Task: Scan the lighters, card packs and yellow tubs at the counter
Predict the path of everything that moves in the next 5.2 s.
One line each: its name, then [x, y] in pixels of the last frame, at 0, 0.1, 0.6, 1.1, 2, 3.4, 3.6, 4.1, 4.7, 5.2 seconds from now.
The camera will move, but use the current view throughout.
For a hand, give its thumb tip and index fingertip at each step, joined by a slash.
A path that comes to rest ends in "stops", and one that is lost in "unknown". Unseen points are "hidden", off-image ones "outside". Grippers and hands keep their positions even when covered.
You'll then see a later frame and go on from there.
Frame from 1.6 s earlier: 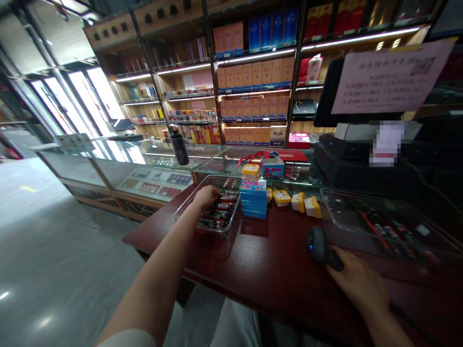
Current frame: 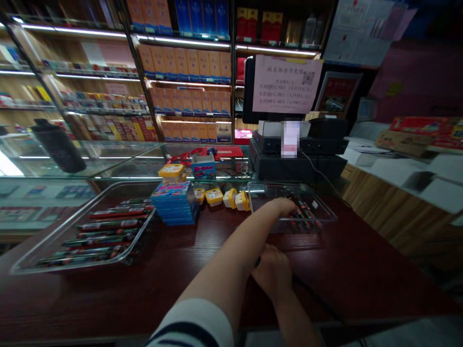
black barcode scanner: [248, 253] [248, 253] [251, 255] [243, 249] [236, 260] [243, 250] [243, 249] [243, 250] [247, 247] [256, 252]
red and black stick lighter: hidden hidden hidden [215, 215] [209, 224] [110, 233] [86, 240] [109, 237] hidden hidden
left hand: [287, 218]/[293, 218] [287, 217]/[291, 216] [285, 200]/[287, 194] [211, 216]/[206, 215] [202, 230]/[202, 225] [82, 230]/[63, 230] [59, 236]/[28, 240] [98, 247]/[96, 240] [175, 228]/[179, 215] [264, 213]/[272, 205]
right hand: [254, 256]/[255, 254] [255, 255]/[255, 253] [252, 257]/[252, 245] [251, 260]/[250, 246] [228, 282]/[235, 268] [246, 260]/[250, 250] [246, 260]/[250, 250] [246, 260]/[250, 250] [252, 258]/[252, 246] [263, 266]/[263, 247]

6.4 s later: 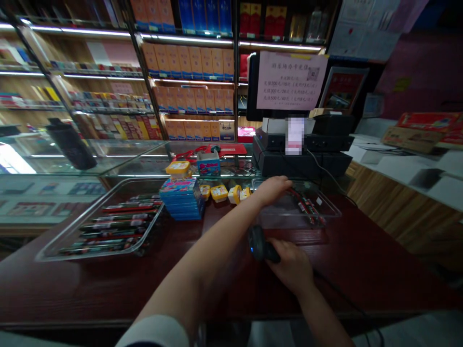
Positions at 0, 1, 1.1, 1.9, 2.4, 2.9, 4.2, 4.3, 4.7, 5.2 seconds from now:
black barcode scanner: [260, 245] [244, 250] [243, 251] [251, 242] [251, 248] [251, 248] [257, 247] stops
red and black stick lighter: hidden [215, 224] [215, 225] [206, 227] [107, 230] [102, 246] hidden hidden hidden hidden
left hand: [288, 192]/[292, 190] [208, 230]/[206, 227] [208, 230]/[206, 228] [193, 230]/[192, 228] [80, 224]/[68, 228] [78, 246]/[74, 238] [248, 217]/[255, 209] [260, 207]/[266, 202] [280, 210]/[287, 208] [303, 212]/[317, 212]
right hand: [269, 255]/[268, 241] [238, 269]/[244, 261] [237, 269]/[243, 262] [256, 253]/[257, 242] [255, 258]/[258, 246] [254, 260]/[258, 247] [263, 258]/[263, 242] [263, 258]/[263, 242] [262, 254]/[263, 240] [267, 254]/[265, 253]

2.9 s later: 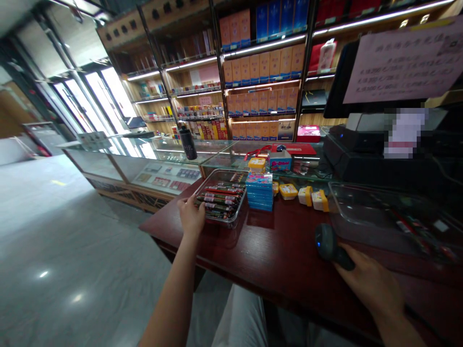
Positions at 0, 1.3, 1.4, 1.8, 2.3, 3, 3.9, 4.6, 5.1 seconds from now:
black barcode scanner: [330, 245] [337, 246] [335, 244] [336, 244] [339, 247] [344, 252] [335, 244] [339, 239] [356, 239]
red and black stick lighter: hidden hidden hidden hidden hidden hidden [328, 187] [293, 211] [295, 210]
left hand: [203, 202]/[200, 197] [333, 212]/[340, 206] [346, 205]/[353, 202] [369, 215]/[379, 215] [405, 225]/[434, 231] [384, 222]/[393, 223] [334, 192]/[331, 184] [294, 217]/[288, 208] [294, 217]/[289, 208]
right hand: [335, 256]/[337, 246] [345, 258]/[345, 243] [345, 258]/[344, 243] [344, 254]/[345, 241] [352, 256]/[349, 254] [349, 256]/[345, 241] [349, 257]/[345, 243] [336, 252]/[338, 244] [347, 250]/[349, 249]

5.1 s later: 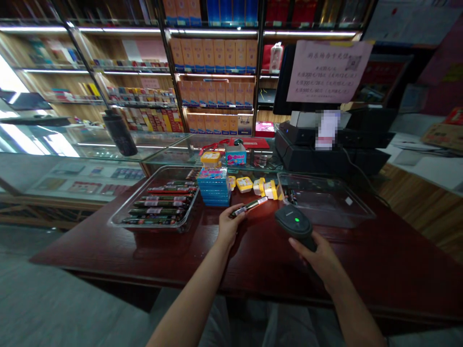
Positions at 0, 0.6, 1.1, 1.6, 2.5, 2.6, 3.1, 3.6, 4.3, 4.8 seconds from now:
black barcode scanner: [296, 226] [278, 229] [274, 235] [275, 236] [273, 233] [273, 233] [280, 236] [275, 231] [274, 233] [279, 233]
red and black stick lighter: [249, 206] [245, 206] [154, 190] [167, 197] hidden hidden hidden hidden hidden hidden
left hand: [247, 213]/[243, 205] [238, 208]/[233, 204] [139, 180]/[126, 182] [153, 195]/[149, 190] [260, 189]/[268, 182] [281, 193]/[289, 189] [295, 205]/[302, 208] [301, 197]/[302, 198] [233, 213]/[228, 211] [235, 220]/[230, 215]
right hand: [289, 238]/[292, 236] [283, 238]/[283, 228] [281, 244]/[280, 233] [281, 245]/[281, 234] [280, 243]/[280, 229] [279, 243]/[280, 229] [282, 240]/[282, 227] [282, 238]/[282, 227] [282, 243]/[281, 232] [275, 247]/[276, 238]

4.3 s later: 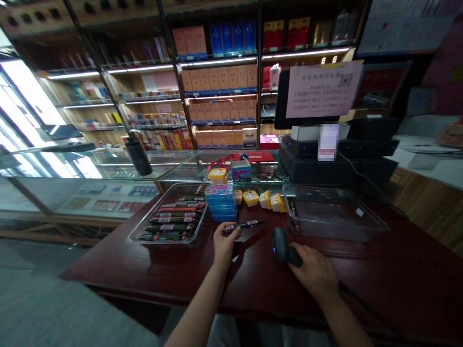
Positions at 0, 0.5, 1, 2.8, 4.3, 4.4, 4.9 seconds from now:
red and black stick lighter: [244, 226] [247, 224] [246, 225] [174, 216] hidden hidden hidden
left hand: [241, 227]/[236, 225] [243, 234]/[238, 229] [242, 233]/[237, 229] [164, 221]/[161, 211] unknown
right hand: [292, 259]/[290, 246] [283, 263]/[284, 253] [280, 269]/[282, 259] [287, 261]/[285, 248] [289, 257]/[286, 242] stops

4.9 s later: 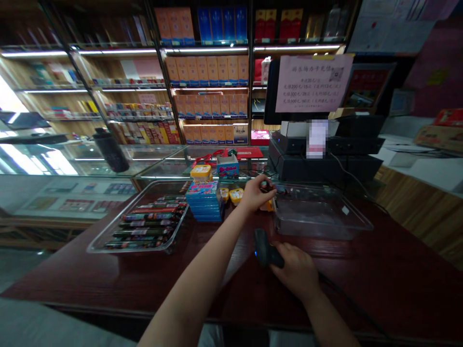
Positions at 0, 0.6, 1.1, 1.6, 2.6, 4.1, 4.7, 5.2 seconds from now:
black barcode scanner: [265, 250] [265, 250] [265, 246] [263, 249] [259, 256] [263, 251] stops
red and black stick lighter: [272, 187] [235, 221] [234, 218] [236, 218] [238, 220] [146, 239] hidden hidden
left hand: [276, 193]/[273, 189] [235, 226]/[230, 223] [224, 217]/[225, 224] [233, 227]/[230, 222] [234, 229]/[231, 221] [133, 239]/[134, 234] [208, 217]/[214, 208] [295, 208]/[299, 206]
right hand: [274, 260]/[272, 245] [273, 261]/[271, 246] [264, 264]/[266, 251] [261, 269]/[265, 256] [254, 276]/[257, 262] [269, 259]/[269, 250] [270, 260]/[268, 246] [271, 255]/[269, 244]

